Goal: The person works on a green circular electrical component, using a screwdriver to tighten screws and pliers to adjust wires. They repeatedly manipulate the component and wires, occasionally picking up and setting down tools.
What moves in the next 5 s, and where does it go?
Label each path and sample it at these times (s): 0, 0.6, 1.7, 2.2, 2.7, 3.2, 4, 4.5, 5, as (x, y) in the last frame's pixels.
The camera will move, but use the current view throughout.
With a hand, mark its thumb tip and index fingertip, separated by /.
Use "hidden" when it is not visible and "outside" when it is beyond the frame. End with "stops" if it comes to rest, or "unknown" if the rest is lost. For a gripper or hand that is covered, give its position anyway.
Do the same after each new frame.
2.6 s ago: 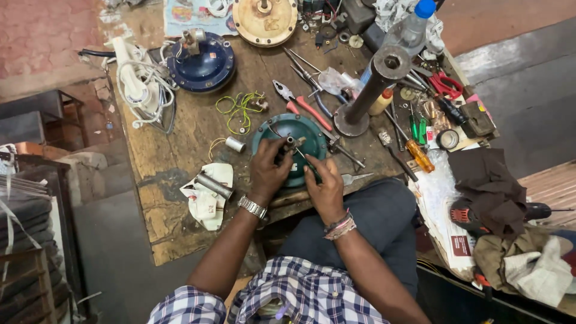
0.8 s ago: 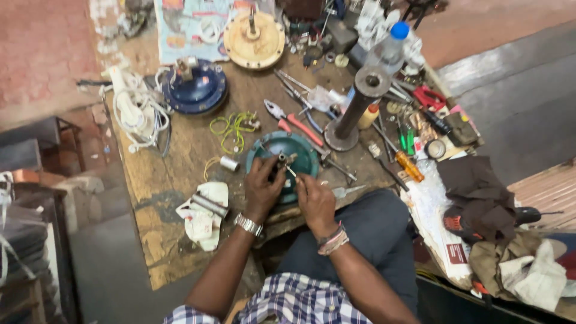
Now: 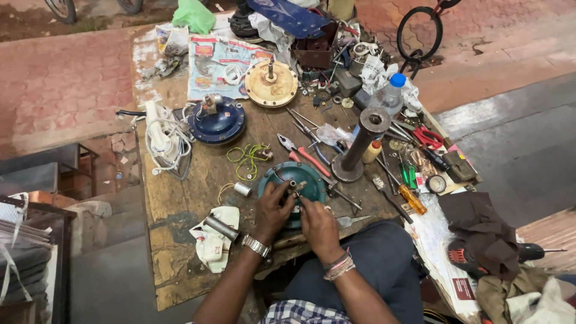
green-handled screwdriver: (301, 201) (301, 200) (300, 202) (328, 212) (333, 208) (329, 209) stops
left hand: (294, 195)/(289, 181) (294, 196)/(292, 180) (293, 196)/(294, 180) (287, 192)/(297, 173) (303, 193)/(301, 175) (289, 210)/(282, 211) (302, 195)/(286, 179) (294, 184)/(317, 168) (285, 183)/(281, 170)
right hand: (303, 211)/(302, 197) (304, 204)/(304, 195) (303, 204)/(300, 200) (327, 214)/(326, 204) (331, 212)/(331, 204) (328, 211)/(328, 203) (328, 213)/(328, 205) stops

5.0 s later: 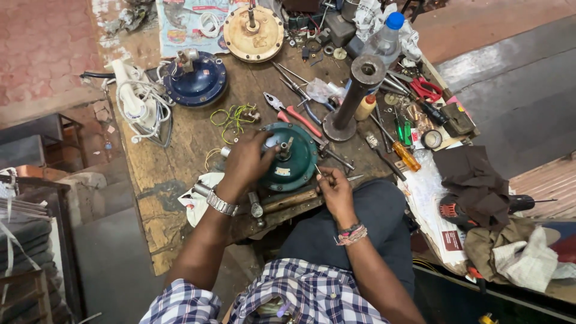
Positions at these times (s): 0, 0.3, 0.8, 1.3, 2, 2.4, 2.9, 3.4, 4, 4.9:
left hand: (276, 148)/(271, 134) (267, 152)/(264, 143) (243, 157)/(241, 156) (288, 153)/(294, 148) (289, 156)/(289, 139) (296, 150)/(289, 141) (296, 146)/(290, 138) (282, 155)/(284, 149) (288, 150)/(293, 144) (246, 149)/(238, 141)

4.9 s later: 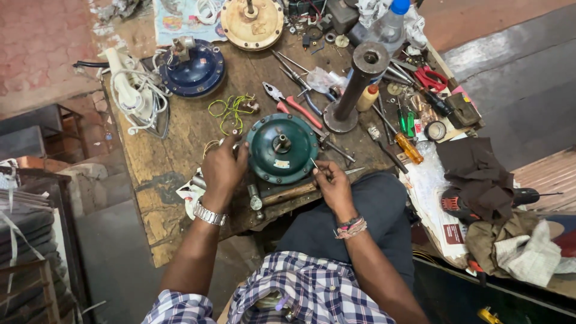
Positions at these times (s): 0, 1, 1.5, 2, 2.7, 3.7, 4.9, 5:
silver capacitor with yellow wires: (230, 149) (230, 149) (230, 149) (230, 149) (230, 151) (273, 153) (271, 145) (271, 145)
left hand: (246, 143)/(238, 135) (271, 150)/(277, 140) (277, 157)/(275, 152) (272, 154)/(274, 145) (227, 149)/(232, 140) (277, 159)/(271, 144) (276, 148)/(268, 135) (276, 150)/(271, 133)

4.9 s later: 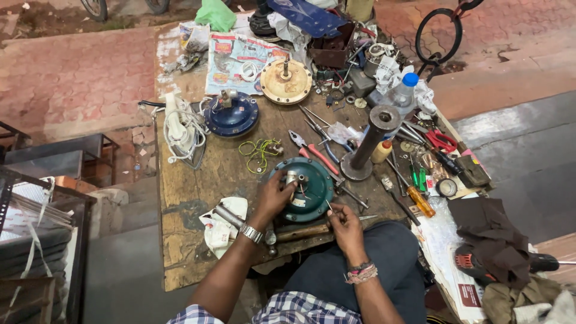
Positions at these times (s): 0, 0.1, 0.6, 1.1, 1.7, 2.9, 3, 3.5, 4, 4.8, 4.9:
green-handled screwdriver: (331, 210) (332, 210) (331, 210) (332, 210) (331, 208) (333, 209) (335, 211) (348, 190) (360, 185) stops
metal T-shaped wrench: (352, 193) (352, 193) (352, 193) (352, 193) (352, 193) (352, 193) (352, 193) (352, 193) (352, 193) (370, 170) (385, 173)
left hand: (295, 183)/(289, 171) (295, 185)/(291, 169) (306, 184)/(302, 168) (313, 175)/(298, 169) (283, 161)/(284, 148) (274, 183)/(269, 162) (267, 189)/(262, 177) (301, 217)/(296, 206) (318, 226)/(317, 219) stops
right hand: (329, 213)/(330, 206) (329, 213)/(329, 206) (329, 213)/(329, 206) (329, 213)/(329, 206) (328, 211)/(328, 205) (328, 211)/(330, 203) (328, 212)/(333, 200) (350, 202)/(355, 190) (372, 195)/(374, 181) (395, 186)/(396, 180) (421, 184)/(424, 179)

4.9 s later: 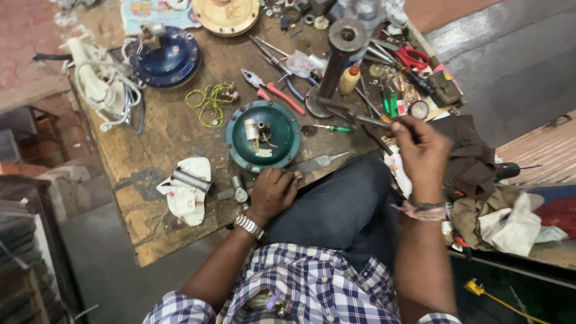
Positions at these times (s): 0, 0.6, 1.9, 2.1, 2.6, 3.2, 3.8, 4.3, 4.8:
metal T-shaped wrench: (358, 117) (404, 79) (383, 93) stops
left hand: (295, 182)/(292, 174) (296, 182)/(294, 175) (242, 148)/(238, 141) (258, 156)/(249, 151) (269, 170)/(270, 161) (269, 167)/(273, 158) (269, 168)/(271, 159) (272, 160)/(272, 154) (270, 163)/(276, 155)
right hand: (396, 123)/(400, 117) (424, 90)/(422, 95) (332, 144)/(331, 136) (329, 146)/(327, 139) (295, 167)/(294, 154) (281, 164)/(281, 155) (287, 155)/(288, 146) (288, 158)/(288, 153) (286, 160)/(280, 152)

